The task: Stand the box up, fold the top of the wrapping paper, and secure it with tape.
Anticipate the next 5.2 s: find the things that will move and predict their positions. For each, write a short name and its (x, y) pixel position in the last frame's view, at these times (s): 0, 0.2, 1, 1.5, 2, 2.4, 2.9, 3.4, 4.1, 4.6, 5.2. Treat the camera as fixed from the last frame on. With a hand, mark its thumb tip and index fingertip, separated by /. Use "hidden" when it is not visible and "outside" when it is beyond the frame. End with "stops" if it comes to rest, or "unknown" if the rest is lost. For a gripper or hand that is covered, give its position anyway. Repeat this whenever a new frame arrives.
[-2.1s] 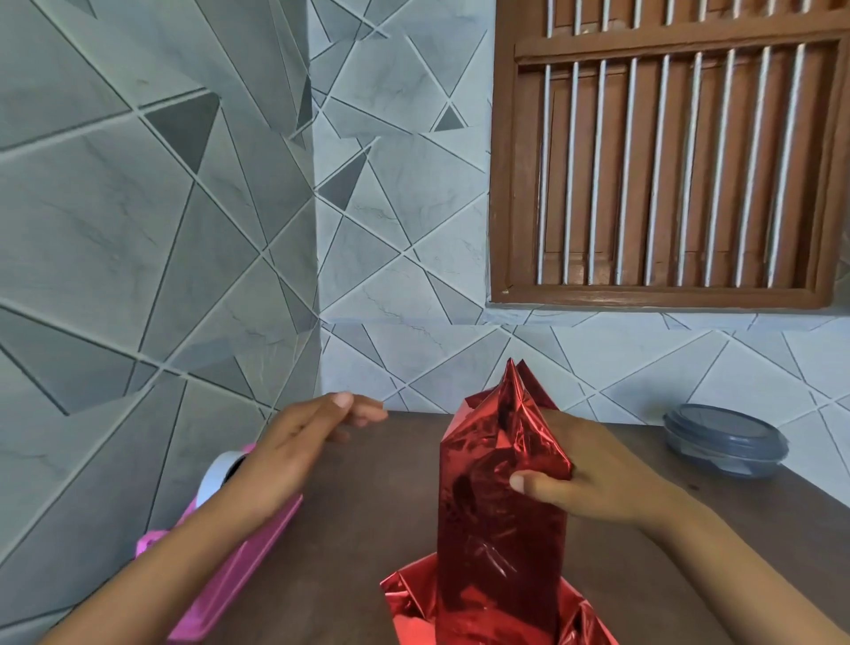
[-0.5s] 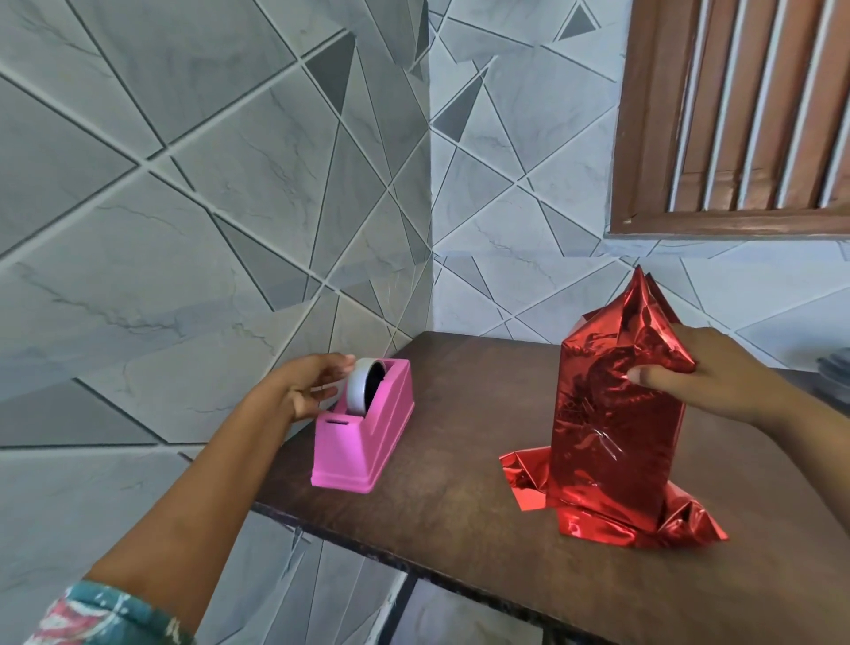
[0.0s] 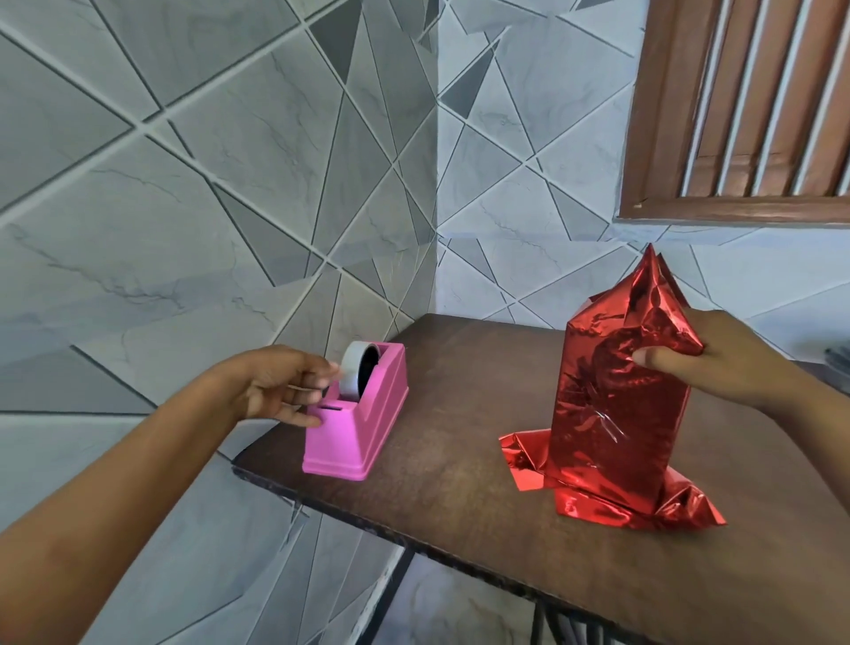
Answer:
pink tape dispenser: (357, 412) (356, 413) (372, 388) (372, 390) (373, 389) (372, 389) (378, 392) (380, 392) (380, 396) (403, 390) (403, 390)
piece of clear tape: hidden hidden hidden hidden hidden hidden hidden hidden hidden (355, 331) (593, 265)
left hand: (335, 377)/(338, 383) (337, 370)/(341, 382) (323, 380)/(329, 375) (326, 387)/(321, 395) (326, 388)/(323, 397) (325, 391)/(325, 397) (317, 394)/(321, 394) (318, 391)/(318, 394) (324, 400)/(327, 402) (362, 326)/(363, 339) (594, 269)/(605, 253)
right hand: (645, 360)/(642, 348) (635, 360)/(643, 348) (625, 355)/(636, 345) (631, 358)/(638, 345) (642, 356)/(638, 341) (632, 356)/(634, 344) (643, 358)/(637, 344) (644, 357)/(640, 343) (623, 354)/(635, 340) (625, 357)/(646, 348) (631, 351)/(631, 343)

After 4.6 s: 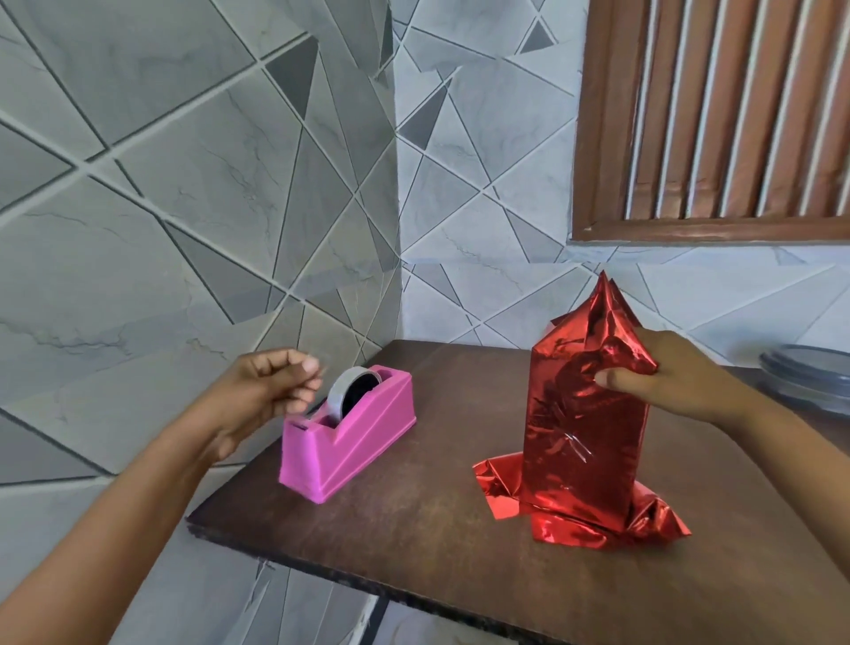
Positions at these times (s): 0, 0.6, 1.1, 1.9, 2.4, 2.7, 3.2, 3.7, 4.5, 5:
box wrapped in red foil: (586, 426) (584, 424) (585, 411) (576, 419) (575, 425) (583, 417) (580, 421) (584, 416) (581, 424) (611, 428)
piece of clear tape: (316, 371) (547, 292) hidden hidden hidden hidden hidden hidden hidden hidden
left hand: (323, 365)/(325, 378) (548, 296)/(557, 280) (566, 327)/(580, 298) (561, 326)/(580, 295) (556, 335)/(542, 314) (532, 311)/(523, 303) (553, 325)/(579, 323) (537, 306)/(568, 330) (566, 374)/(570, 318) (570, 378)/(566, 318)
right hand: (584, 381)/(602, 371) (589, 374)/(588, 366) (587, 375)/(582, 366) (585, 376)/(569, 361) (586, 375)/(579, 367) (587, 377)/(570, 353) (589, 375)/(560, 336) (584, 364)/(567, 341) (651, 218)/(634, 229) (630, 232)/(613, 258)

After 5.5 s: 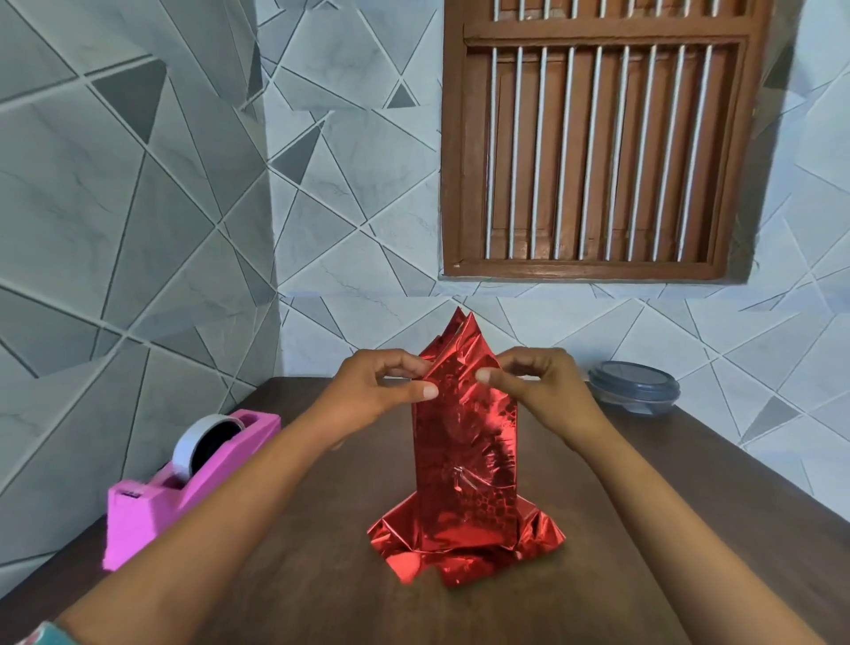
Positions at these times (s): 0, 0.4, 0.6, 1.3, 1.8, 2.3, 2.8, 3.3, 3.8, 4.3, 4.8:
left hand: (441, 393)/(435, 377) (467, 308)/(465, 312) (448, 269)/(449, 281) (430, 312)/(435, 321) (440, 369)/(440, 376) (444, 361)/(433, 376) (450, 364)/(432, 375) (449, 351)/(433, 357) (442, 357)/(422, 358) (435, 370)/(423, 365) (435, 372)/(423, 372)
right hand: (470, 372)/(483, 379) (466, 397)/(466, 391) (477, 400)/(476, 397) (468, 378)/(468, 360) (470, 360)/(497, 394) (462, 360)/(483, 376) (468, 359)/(484, 354) (470, 349)/(476, 360) (470, 356)/(488, 350) (497, 332)/(492, 337) (447, 417)/(432, 358)

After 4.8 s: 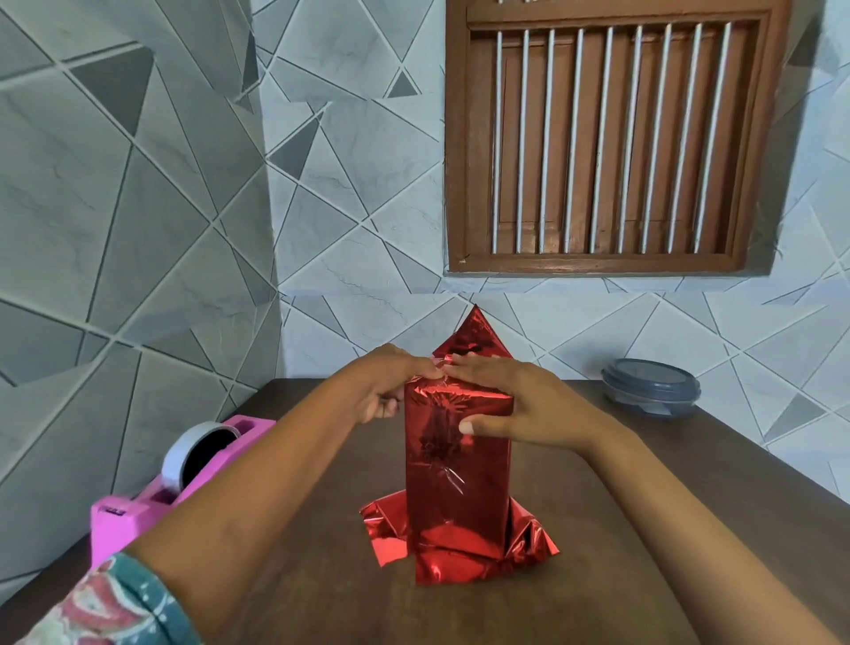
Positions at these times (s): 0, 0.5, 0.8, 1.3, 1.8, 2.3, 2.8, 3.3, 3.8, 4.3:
left hand: (441, 375)/(429, 375) (435, 362)/(444, 364) (435, 404)/(442, 372) (410, 374)/(435, 359) (128, 449)/(125, 466) (149, 475)/(125, 497) (147, 501)/(133, 508) (152, 496)/(140, 503) (109, 518)/(126, 515) (103, 526)/(95, 529)

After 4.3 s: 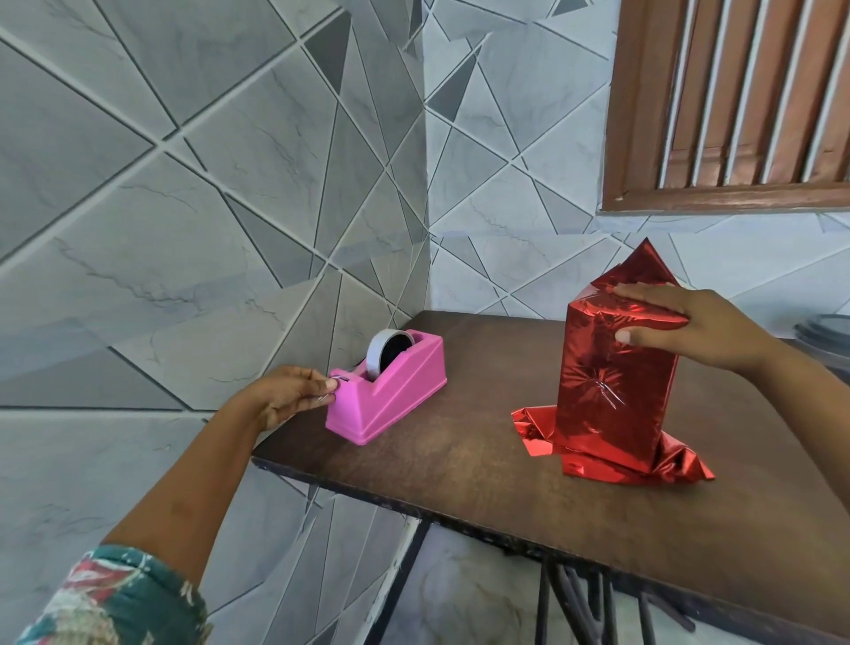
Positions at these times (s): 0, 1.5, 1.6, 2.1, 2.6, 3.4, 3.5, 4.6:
piece of clear tape: hidden (315, 379) (315, 330) (595, 262) (616, 275) hidden hidden hidden
left hand: (335, 388)/(332, 388) (313, 390)/(321, 388) (313, 341)/(316, 344) (591, 265)/(590, 273) (617, 276)/(622, 259) (621, 296)/(594, 290) (627, 292)/(594, 293) (623, 298)/(647, 292)
right hand: (612, 337)/(603, 290) (611, 340)/(607, 286) (615, 338)/(611, 287) (615, 335)/(611, 281) (615, 338)/(653, 237) stops

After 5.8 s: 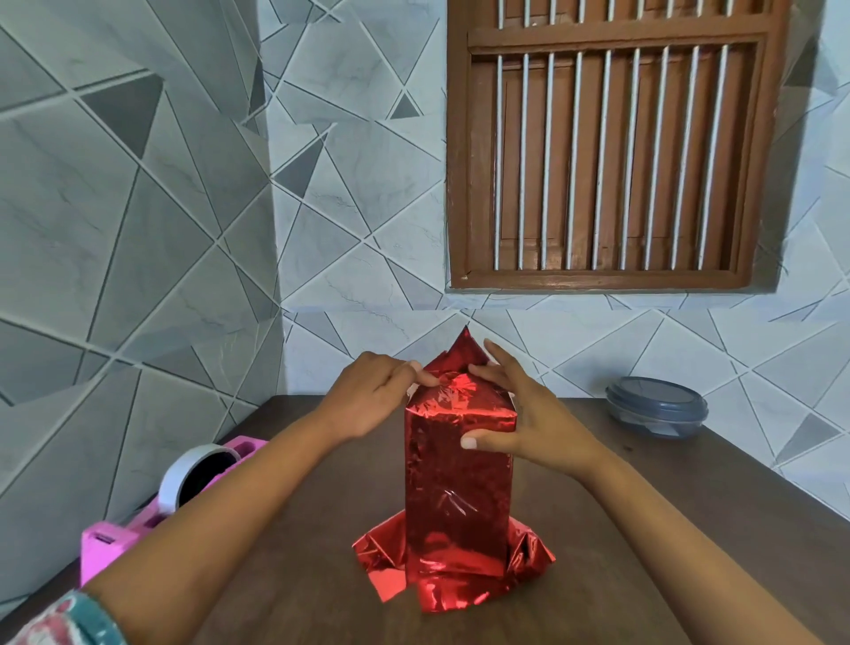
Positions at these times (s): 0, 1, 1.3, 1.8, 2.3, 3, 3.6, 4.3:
piece of clear tape: hidden hidden hidden hidden hidden (62, 579) (459, 357) (477, 376)
left hand: (415, 361)/(443, 379) (164, 416)/(174, 432) (112, 513)/(104, 528) (136, 525)/(132, 530) (95, 560)/(112, 558) (44, 591)/(47, 600) (454, 361)/(449, 315) (481, 372)/(477, 341)
right hand: (457, 442)/(479, 339) (466, 448)/(463, 379) (470, 448)/(466, 378) (469, 451)/(464, 378) (463, 453)/(461, 378) (465, 452)/(464, 377) (475, 425)/(497, 338) (471, 426)/(505, 326)

